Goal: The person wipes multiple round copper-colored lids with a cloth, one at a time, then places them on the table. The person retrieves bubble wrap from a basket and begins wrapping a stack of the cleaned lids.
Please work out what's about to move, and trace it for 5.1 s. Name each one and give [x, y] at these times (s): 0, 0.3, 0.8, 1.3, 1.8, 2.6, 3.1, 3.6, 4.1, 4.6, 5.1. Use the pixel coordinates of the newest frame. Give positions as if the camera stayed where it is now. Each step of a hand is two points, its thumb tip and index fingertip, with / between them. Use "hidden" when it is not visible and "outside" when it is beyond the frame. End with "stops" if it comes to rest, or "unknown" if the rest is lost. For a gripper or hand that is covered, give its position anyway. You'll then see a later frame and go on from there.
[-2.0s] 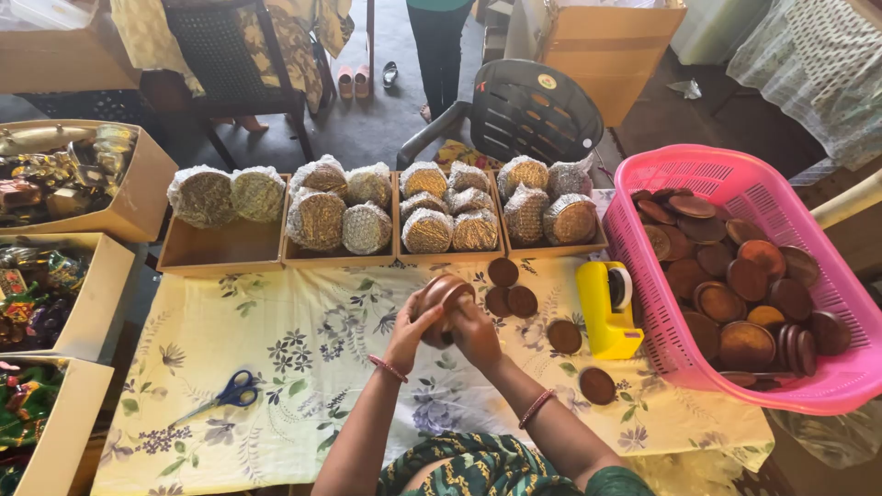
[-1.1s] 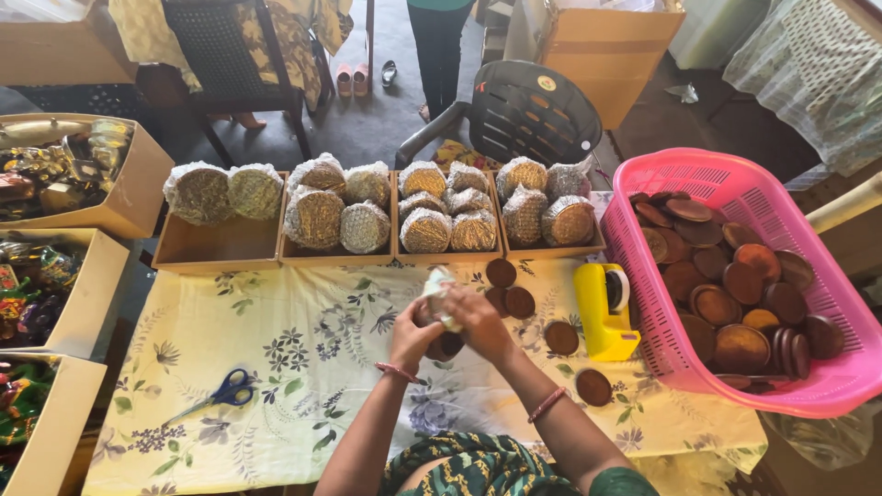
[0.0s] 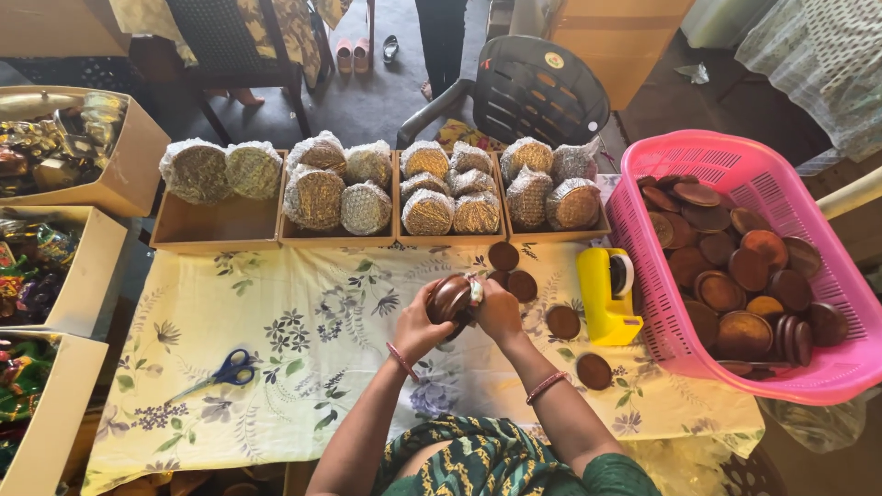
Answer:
round brown wooden bowl: [449, 303] [450, 303] [448, 315] [431, 300] [433, 302] [444, 307] stops
white patterned wiping cloth: [474, 289] [474, 289] [460, 298] [465, 312] [444, 311] [448, 327] [444, 328] [449, 319] [443, 319] [441, 327] hidden
left hand: [454, 323]/[439, 280] [453, 322]/[439, 282] [460, 325]/[442, 283] [432, 302]/[409, 280] [437, 299]/[424, 283] [455, 304]/[443, 282] [446, 298]/[443, 283] [446, 298]/[444, 282] [442, 297]/[438, 283] [447, 298]/[440, 285] [454, 300]/[449, 289]
right hand: [468, 298]/[472, 277] [468, 296]/[472, 276] [464, 300]/[459, 282] [454, 320]/[463, 312] [449, 325]/[440, 298] [459, 325]/[449, 311] [442, 328]/[437, 306] [451, 315]/[450, 310] [436, 332]/[446, 308] [435, 331]/[442, 310] [447, 335]/[440, 322]

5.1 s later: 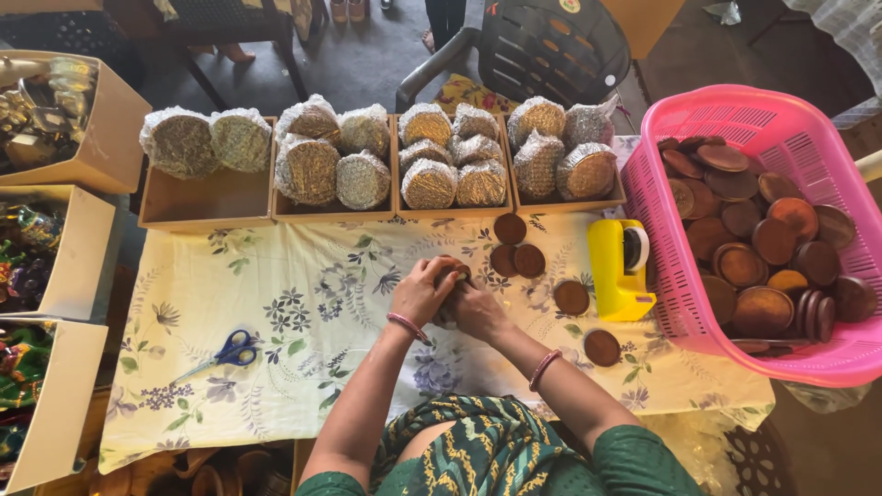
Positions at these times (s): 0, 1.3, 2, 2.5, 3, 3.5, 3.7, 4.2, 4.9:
white patterned wiping cloth: hidden [450, 279] [465, 274] [455, 278] [466, 279] [473, 273] [467, 272] [458, 279] [451, 276]
left hand: [456, 275]/[451, 263] [440, 274]/[434, 263] [455, 293]/[430, 257] [449, 279]/[418, 255] [451, 279]/[431, 263] [461, 286]/[427, 264] [456, 286]/[430, 254] [460, 288]/[437, 247] [443, 300]/[427, 256]
right hand: [449, 308]/[443, 296] [444, 314]/[432, 294] [445, 308]/[448, 285] [453, 313]/[446, 301] [453, 307]/[450, 298] [453, 304]/[453, 293] [454, 300]/[453, 288] [450, 309]/[450, 294] [455, 283]/[450, 266]

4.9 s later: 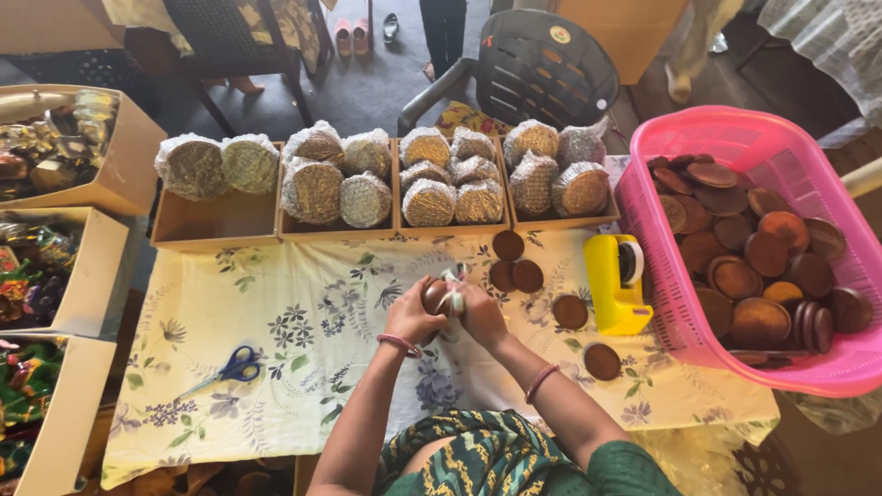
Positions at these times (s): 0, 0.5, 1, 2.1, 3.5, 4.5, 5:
round brown wooden bowl: [436, 300] [427, 309] [416, 293] [442, 283] [428, 289] [433, 317] [435, 314]
white patterned wiping cloth: [452, 293] [433, 275] [462, 271] [439, 304] [442, 298] [432, 288] [437, 284]
left hand: [444, 318]/[428, 274] [436, 311]/[416, 270] [415, 286]/[396, 268] [412, 270]/[438, 262] [404, 285]/[430, 270] [416, 301]/[436, 300] [420, 294]/[440, 291]
right hand: [456, 300]/[451, 284] [443, 304]/[431, 284] [461, 279]/[460, 262] [419, 318]/[431, 288] [424, 320]/[434, 292] [450, 299]/[436, 273] [446, 293]/[444, 278]

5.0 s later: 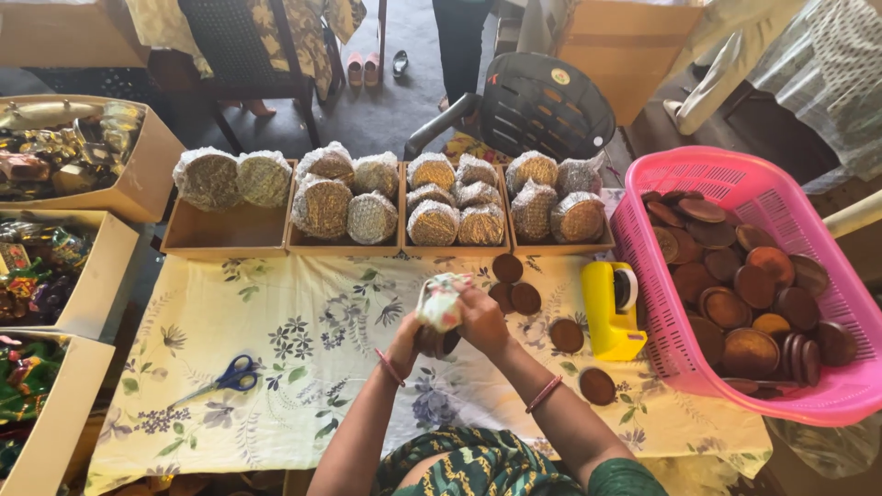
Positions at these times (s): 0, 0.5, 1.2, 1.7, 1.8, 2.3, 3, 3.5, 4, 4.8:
round brown wooden bowl: [437, 333] [437, 334] [443, 326] [447, 323] [448, 327] [447, 338] [454, 331] stops
white patterned wiping cloth: [441, 300] [443, 301] [462, 296] [471, 298] [463, 299] [448, 309] [460, 321] [478, 312] [463, 329] [473, 309]
left hand: [423, 313]/[442, 310] [427, 311]/[441, 317] [448, 337]/[436, 298] [451, 338]/[437, 292] [450, 333]/[435, 291] [453, 330]/[437, 289] [464, 340]/[446, 287] [468, 338]/[453, 292] [467, 343]/[457, 291] [465, 334]/[455, 290]
right hand: [449, 310]/[448, 295] [452, 310]/[442, 294] [465, 311]/[467, 296] [464, 314]/[467, 304] [465, 311]/[469, 299] [461, 319]/[455, 308] [462, 322]/[460, 310] [467, 317]/[474, 308] [460, 329]/[463, 315] [463, 317]/[473, 300]

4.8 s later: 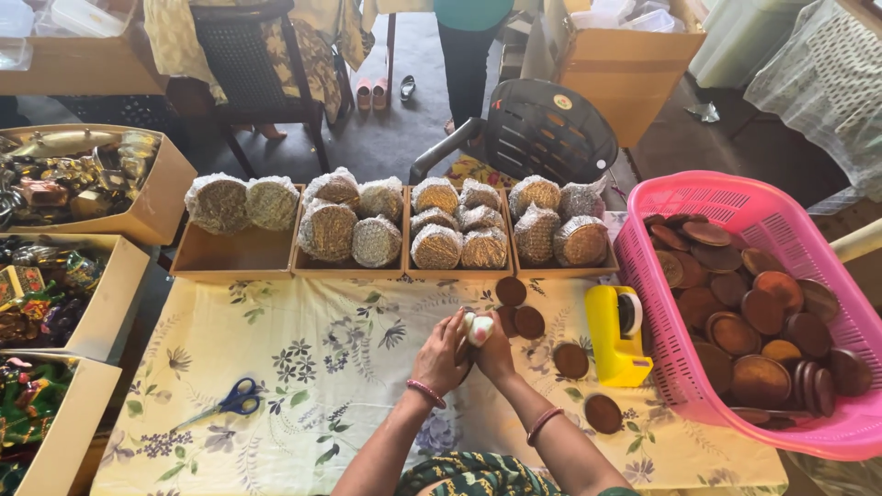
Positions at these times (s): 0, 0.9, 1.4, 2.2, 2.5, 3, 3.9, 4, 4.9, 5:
round brown wooden bowl: [463, 347] [466, 361] [457, 362] [459, 360] [459, 360] [459, 358] [464, 358] [460, 361] [449, 333] [443, 340]
white patterned wiping cloth: [478, 328] [475, 353] [469, 344] [477, 350] [475, 352] [471, 355] [471, 357] [472, 355] [477, 348] [485, 342]
left hand: [470, 353]/[459, 309] [474, 325]/[471, 313] [466, 323]/[468, 313] [478, 326]/[478, 317] [482, 329]/[484, 322] [479, 328]/[480, 319] [478, 327]/[480, 319] [476, 326]/[478, 318] [452, 314]/[449, 304] [430, 322]/[426, 310]
right hand: [468, 336]/[478, 319] [459, 367]/[466, 337] [473, 344]/[474, 322] [470, 353]/[465, 340] [466, 366]/[464, 354] [477, 340]/[472, 329] [461, 366]/[469, 337] [472, 356]/[473, 335] [482, 345]/[466, 335] [494, 340]/[479, 328]

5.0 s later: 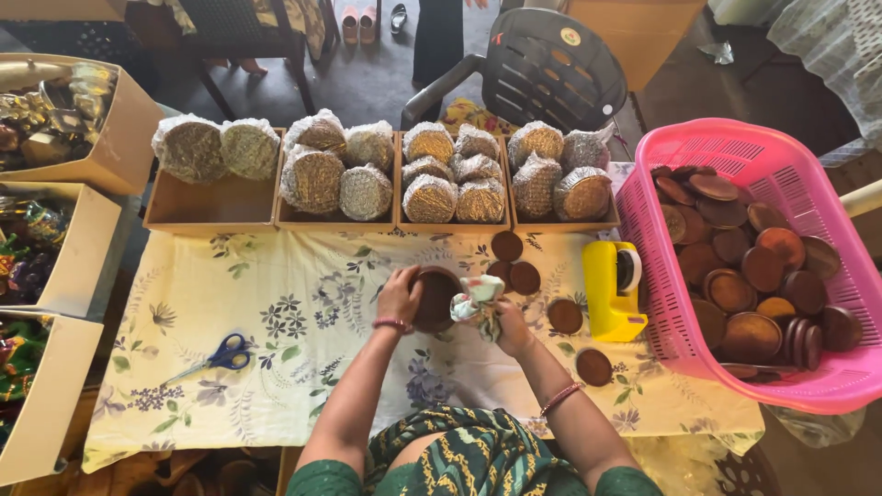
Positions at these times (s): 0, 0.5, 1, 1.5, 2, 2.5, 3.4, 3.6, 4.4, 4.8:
white patterned wiping cloth: [477, 302] [490, 281] [440, 283] [420, 296] [421, 285] [423, 291] [452, 271] [425, 282] [427, 296] [442, 317]
left hand: [422, 281]/[418, 269] [441, 299]/[441, 297] [394, 288]/[422, 281] [399, 291]/[426, 284] [398, 291]/[425, 283] [399, 288]/[426, 283] [398, 290]/[424, 286] [399, 290]/[422, 281] [406, 296]/[429, 293] [399, 289]/[426, 287]
right hand: [487, 300]/[472, 287] [499, 283]/[497, 273] [422, 319]/[432, 272] [413, 330]/[409, 285] [415, 317]/[413, 278] [431, 314]/[414, 302] [429, 307]/[442, 267] [413, 341]/[415, 296] [436, 348]/[433, 327] [456, 302]/[451, 290]

